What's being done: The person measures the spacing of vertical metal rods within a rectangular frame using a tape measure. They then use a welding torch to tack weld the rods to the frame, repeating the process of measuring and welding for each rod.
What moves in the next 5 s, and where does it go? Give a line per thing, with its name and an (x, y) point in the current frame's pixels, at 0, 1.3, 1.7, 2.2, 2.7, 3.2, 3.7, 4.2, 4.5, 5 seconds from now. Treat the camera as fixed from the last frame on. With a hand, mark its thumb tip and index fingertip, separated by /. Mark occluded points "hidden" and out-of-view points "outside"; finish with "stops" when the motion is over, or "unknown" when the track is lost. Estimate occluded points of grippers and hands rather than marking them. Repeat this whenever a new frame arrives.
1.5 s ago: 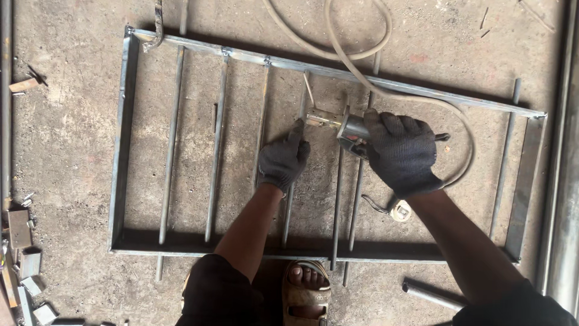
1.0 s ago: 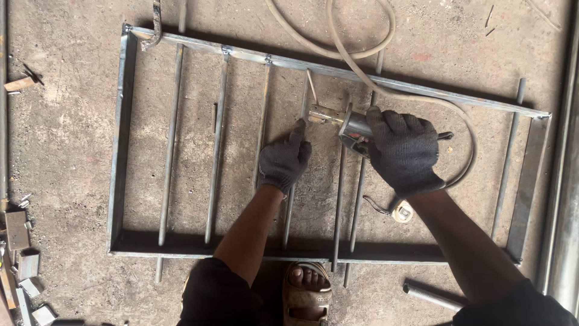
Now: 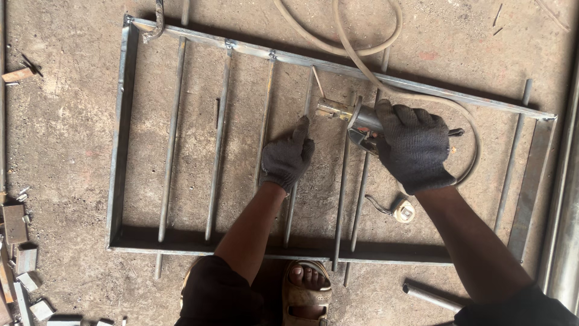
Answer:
welding electrode holder: (365, 120) (365, 115) (376, 111) (451, 60) (452, 58) (466, 91) (466, 91) (466, 91) (466, 91) (467, 75)
left hand: (310, 143)/(305, 116) (308, 141)/(304, 136) (305, 143)/(301, 131) (308, 140)/(302, 117) (306, 138)/(302, 116) (308, 147)/(304, 121) (309, 155)/(295, 126) (312, 153)/(302, 133) (310, 155)/(298, 130) (309, 156)/(298, 130)
right hand: (381, 137)/(382, 106) (373, 133)/(378, 105) (379, 125)/(390, 101) (445, 75)/(473, 64) (445, 80)/(480, 55) (431, 162)/(462, 141) (406, 168)/(422, 158) (406, 180)/(424, 173) (410, 187)/(428, 174) (447, 107)/(511, 75)

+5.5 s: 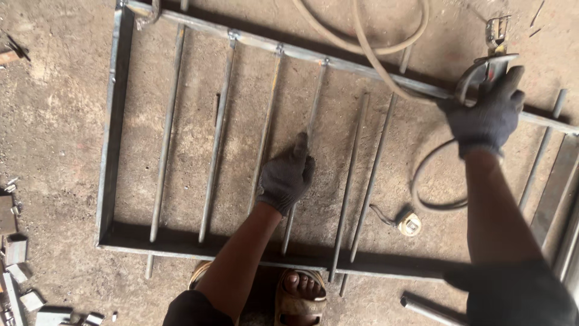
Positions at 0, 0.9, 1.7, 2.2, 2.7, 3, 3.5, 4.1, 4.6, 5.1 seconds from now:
welding electrode holder: (494, 72) (375, 128) (375, 127) (370, 132) (378, 131) (378, 129) (428, 139) (523, 204) (502, 213) (504, 218)
left hand: (310, 158)/(301, 130) (311, 159)/(300, 129) (310, 164)/(304, 153) (310, 158)/(303, 147) (310, 155)/(301, 130) (316, 162)/(302, 138) (312, 160)/(302, 136) (325, 170)/(313, 139) (368, 203)/(368, 173) (354, 189)/(357, 161)
right hand: (433, 105)/(524, 64) (368, 163)/(387, 125) (372, 156)/(380, 118) (354, 153)/(383, 121) (370, 162)/(393, 129) (367, 158)/(390, 128) (402, 167)/(457, 143) (510, 204)/(524, 195) (520, 223)/(499, 226) (432, 223)/(458, 217)

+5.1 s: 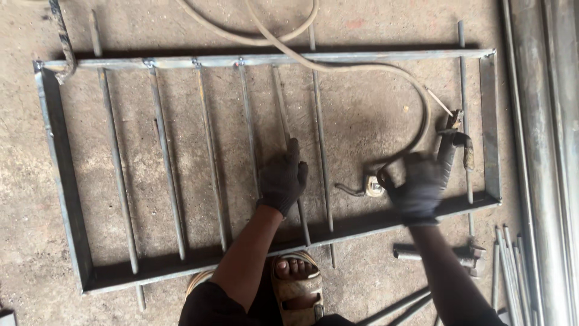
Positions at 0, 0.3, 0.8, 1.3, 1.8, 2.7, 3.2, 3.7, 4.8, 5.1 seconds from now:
round steel rod: (292, 158) (288, 154) (282, 151) (281, 141) (278, 140) (278, 150) (278, 149) (278, 149) (283, 149) (286, 153)
small tape measure: (374, 187) (370, 185) (374, 179) (378, 174) (378, 174) (375, 184) (322, 151) (382, 124) (392, 136) (393, 136)
grey welding cable: (330, 69) (330, 69) (330, 69) (330, 69) (331, 32) (412, 53) stops
left hand: (302, 163)/(292, 136) (296, 159)/(287, 132) (291, 153)/(276, 122) (293, 148)/(276, 122) (295, 152)/(278, 129) (290, 167)/(274, 140) (327, 149)/(330, 150) (264, 120)/(264, 121) (288, 135)/(260, 117) (289, 140)/(266, 117)
right hand: (377, 168)/(397, 154) (353, 184)/(371, 164) (361, 196)/(378, 174) (346, 132)/(360, 110) (306, 46)/(313, 39) (366, 194)/(373, 173) (322, 145)/(320, 124) (365, 127)/(368, 128) (382, 134)/(383, 135) (384, 135)/(384, 134)

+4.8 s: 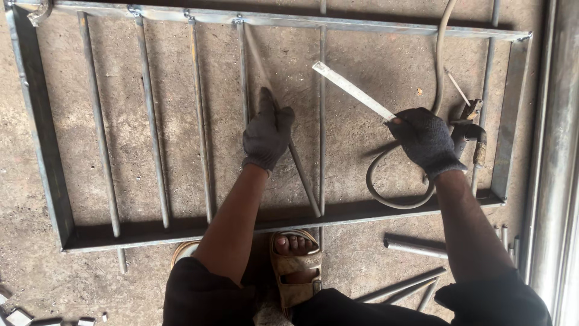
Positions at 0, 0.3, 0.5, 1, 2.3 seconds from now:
small tape measure: (403, 126) (404, 126) (403, 127) (404, 99) (357, 43)
left hand: (290, 110)/(261, 87) (290, 117)/(268, 88) (296, 119)/(281, 88) (294, 120)/(279, 89) (292, 119)/(275, 90)
right hand: (392, 122)/(393, 123) (394, 123)/(395, 123) (394, 125)/(393, 124) (389, 98)/(393, 104) (343, 44)/(357, 47)

